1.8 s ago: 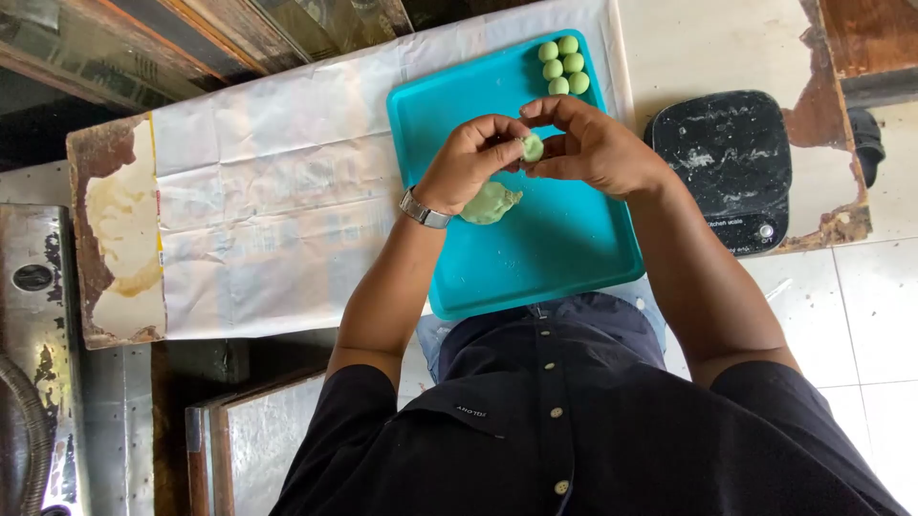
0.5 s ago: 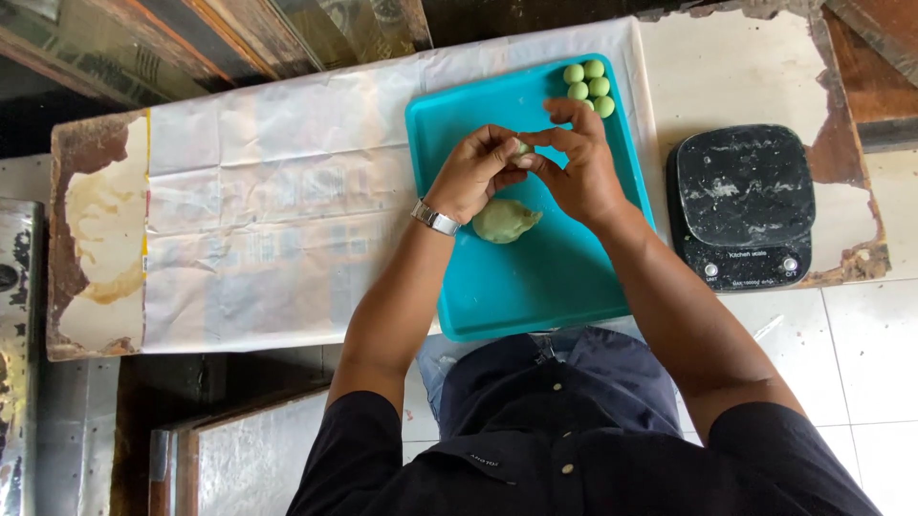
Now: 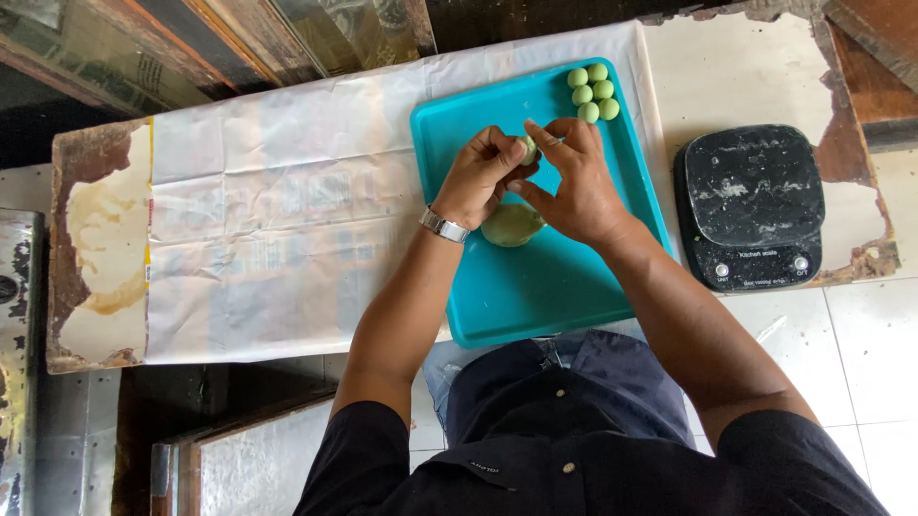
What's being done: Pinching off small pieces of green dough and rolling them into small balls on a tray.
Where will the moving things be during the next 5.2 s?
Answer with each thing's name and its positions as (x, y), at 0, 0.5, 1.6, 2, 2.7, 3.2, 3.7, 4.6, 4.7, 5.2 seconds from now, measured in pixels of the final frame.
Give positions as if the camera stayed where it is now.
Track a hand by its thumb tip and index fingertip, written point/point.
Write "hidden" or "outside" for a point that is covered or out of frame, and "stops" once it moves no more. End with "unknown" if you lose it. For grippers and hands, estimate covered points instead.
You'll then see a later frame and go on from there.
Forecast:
small green dough piece: (528, 149) (536, 162) (537, 158) (536, 163) (537, 161) (538, 162) (533, 161) (541, 165) (535, 163) (540, 170)
left hand: (520, 142)/(512, 154) (524, 152)/(531, 132) (518, 143)/(526, 133) (523, 151)/(524, 156) (535, 161)/(540, 136) (523, 152)/(543, 140) (527, 161)/(533, 141) (529, 161)/(547, 135) (530, 166)/(536, 147) (525, 161)/(554, 144)
right hand: (513, 181)/(529, 123) (516, 173)/(528, 147) (529, 164)/(527, 133) (530, 166)/(526, 138) (528, 171)/(527, 133) (534, 168)/(532, 144) (518, 187)/(536, 132) (541, 164)/(530, 142) (530, 191)/(543, 126) (541, 168)/(538, 152)

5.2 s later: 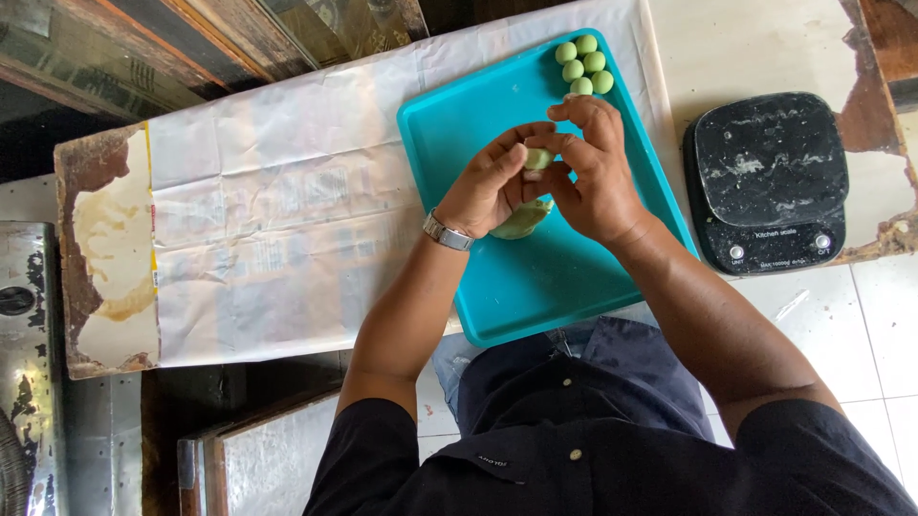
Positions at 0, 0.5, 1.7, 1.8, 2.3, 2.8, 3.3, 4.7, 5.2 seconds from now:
small green dough piece: (536, 158) (518, 133) (541, 155) (543, 155) (551, 161) (551, 163) (554, 163) (549, 165) (552, 172)
left hand: (520, 149)/(550, 129) (526, 146)/(532, 114) (551, 171)/(556, 129) (546, 163)/(559, 131) (549, 171)/(558, 133) (548, 172)/(552, 145) (545, 161)/(550, 143) (538, 165)/(554, 146) (550, 162)/(555, 153)
right hand: (537, 156)/(534, 139) (567, 187)/(555, 177) (553, 210)/(553, 205) (555, 208)/(549, 205) (573, 177)/(569, 158) (559, 175)/(570, 162) (554, 178)/(568, 155) (534, 196)/(556, 126) (531, 189)/(546, 151)

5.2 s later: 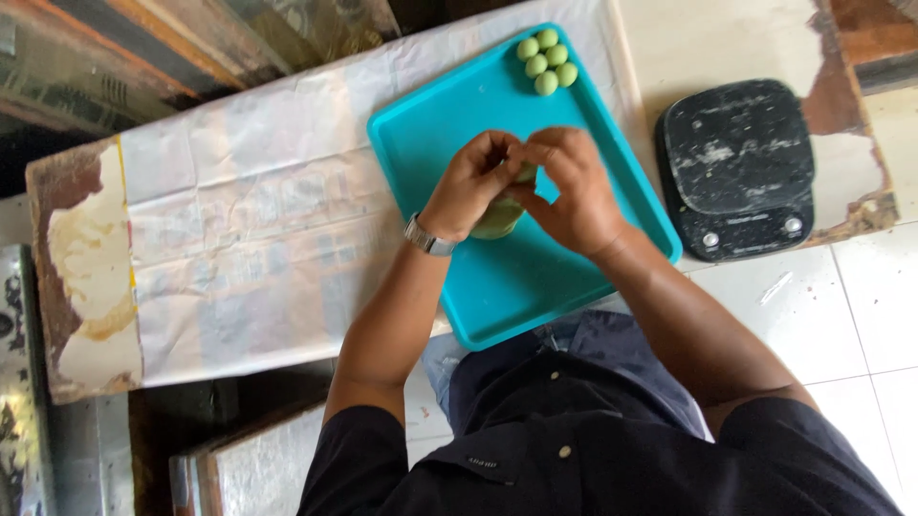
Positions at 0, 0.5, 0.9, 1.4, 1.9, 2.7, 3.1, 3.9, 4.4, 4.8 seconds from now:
small green dough piece: (524, 169) (518, 161) (543, 185) (566, 250) (558, 249) (587, 313) (589, 310) (580, 310) (571, 317) (580, 309)
left hand: (521, 159)/(526, 150) (520, 150)/(524, 144) (531, 181)/(537, 178) (560, 250)/(551, 223) (565, 256)/(557, 236) (575, 311)/(565, 286) (573, 308)/(572, 280) (571, 313)/(572, 281) (563, 314)/(562, 289) (565, 305)/(559, 288)
right hand: (505, 187)/(516, 148) (524, 174)/(540, 148) (538, 201)/(546, 176) (555, 264)/(571, 217) (586, 296)/(596, 265) (575, 341)/(582, 296) (584, 325)/(577, 288) (577, 327)/(574, 287) (573, 333)/(565, 296) (576, 334)/(582, 277)

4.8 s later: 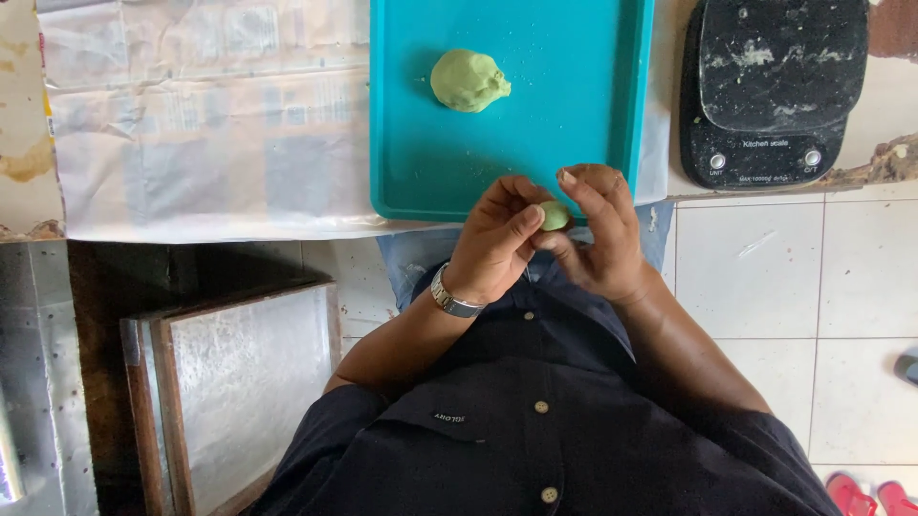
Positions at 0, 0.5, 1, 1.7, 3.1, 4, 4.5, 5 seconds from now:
small green dough piece: (552, 215) (585, 142) outside outside hidden (525, 11) (520, 20) outside
large green dough lump: (468, 80) (468, 80) (468, 80) (468, 80) (468, 80) (492, 78) outside outside
left hand: (537, 209)/(535, 190) (540, 225)/(535, 193) (556, 246)/(555, 220) (562, 252)/(560, 230) (511, 214)/(530, 211) (507, 83)/(488, 66) outside outside
right hand: (541, 240)/(561, 175) (574, 156)/(596, 122) (663, 47)/(663, 23) (572, 82)/outside unknown

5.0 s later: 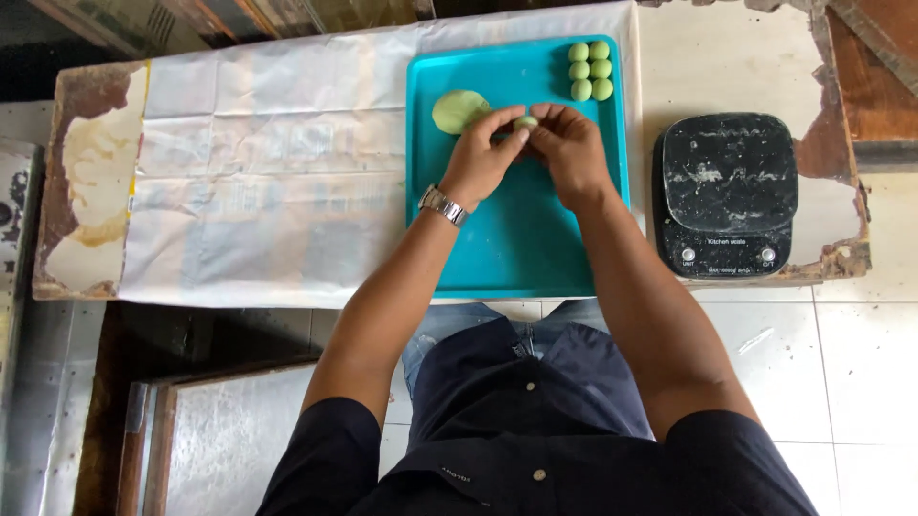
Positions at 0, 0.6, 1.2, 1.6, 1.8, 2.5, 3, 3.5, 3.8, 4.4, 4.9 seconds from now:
small green dough piece: (525, 123) (520, 133) (522, 131) (522, 136) (515, 141) (514, 144) (513, 152) (525, 143) (526, 136) stops
left hand: (527, 129)/(526, 107) (521, 132)/(526, 129) (510, 128)/(517, 121) (515, 137)/(520, 128) (520, 138)/(519, 129) (515, 131)/(516, 134) (512, 132)/(514, 136) (528, 157)/(530, 137) (526, 140)/(532, 134) (514, 135)/(523, 130) (514, 139)/(520, 120)
right hand: (527, 121)/(529, 112) (522, 134)/(523, 122) (541, 136)/(534, 116) (520, 146)/(530, 122) (516, 147)/(523, 126) (512, 152)/(522, 121) (513, 163)/(519, 121) (526, 144)/(536, 134) (527, 141)/(532, 133) (529, 141)/(537, 135) (544, 131)/(542, 125)

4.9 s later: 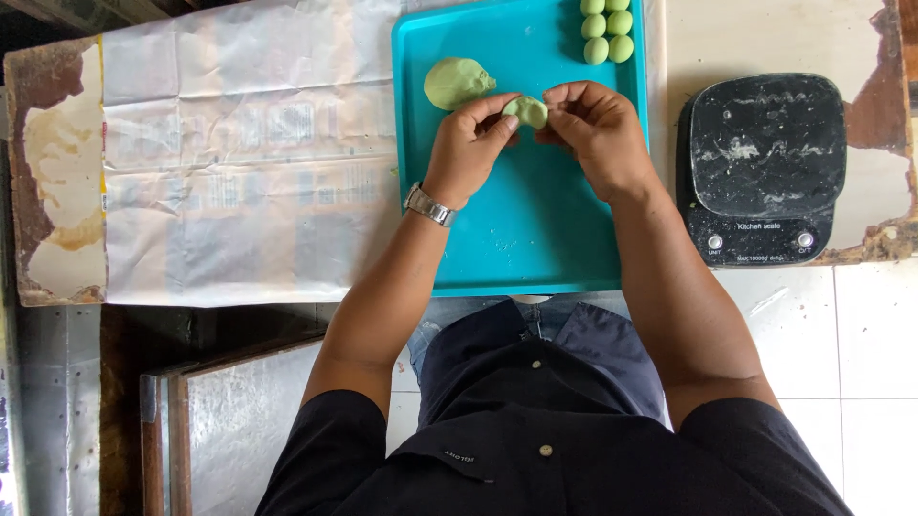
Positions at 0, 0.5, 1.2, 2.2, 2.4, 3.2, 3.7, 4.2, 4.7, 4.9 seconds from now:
small green dough piece: (526, 112) (527, 121) (516, 133) (530, 122) (529, 123) (526, 107) (530, 119) (523, 129) stops
left hand: (516, 118)/(522, 94) (527, 124)/(529, 115) (505, 106)/(524, 125) (523, 120)/(531, 114) (513, 113)/(533, 111) (509, 114)/(517, 98) (530, 129)/(530, 105) (514, 116)/(519, 109) (505, 107)/(501, 153) (505, 111)/(505, 159)
right hand: (551, 108)/(549, 100) (517, 139)/(530, 98) (510, 148)/(519, 101) (530, 121)/(540, 118) (539, 112)/(535, 109) (545, 110)/(537, 100) (522, 135)/(536, 105) (509, 146)/(519, 104) (507, 155)/(517, 106) (511, 150)/(524, 123)

